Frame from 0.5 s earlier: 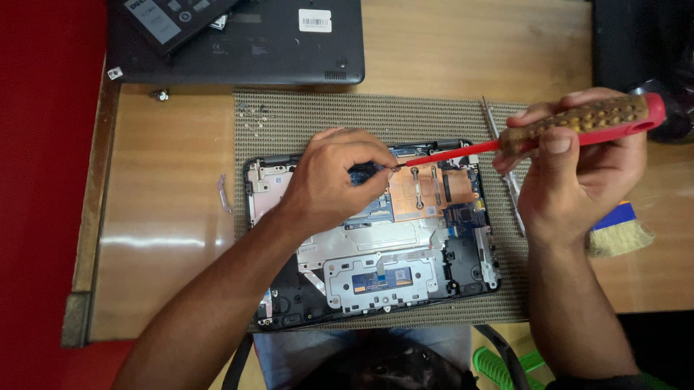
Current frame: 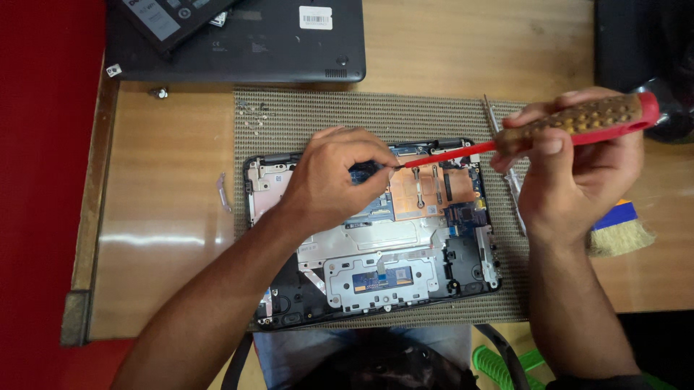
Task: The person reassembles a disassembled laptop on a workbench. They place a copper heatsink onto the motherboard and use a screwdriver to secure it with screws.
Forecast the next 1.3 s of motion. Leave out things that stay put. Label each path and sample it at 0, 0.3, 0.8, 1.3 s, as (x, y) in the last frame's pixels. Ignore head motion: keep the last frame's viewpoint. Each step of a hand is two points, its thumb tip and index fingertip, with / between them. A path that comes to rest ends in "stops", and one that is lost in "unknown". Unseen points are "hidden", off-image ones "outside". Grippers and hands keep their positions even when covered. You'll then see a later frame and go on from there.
red screwdriver with brown textured grip: (529, 136) (521, 134) (518, 137) (508, 137)
left hand: (390, 169)/(396, 170) (388, 169)/(395, 173) (390, 176)/(398, 176) (364, 171)/(394, 173)
right hand: (551, 127)/(568, 106) (502, 141)/(543, 104) (501, 144)/(533, 107) (495, 140)/(519, 108)

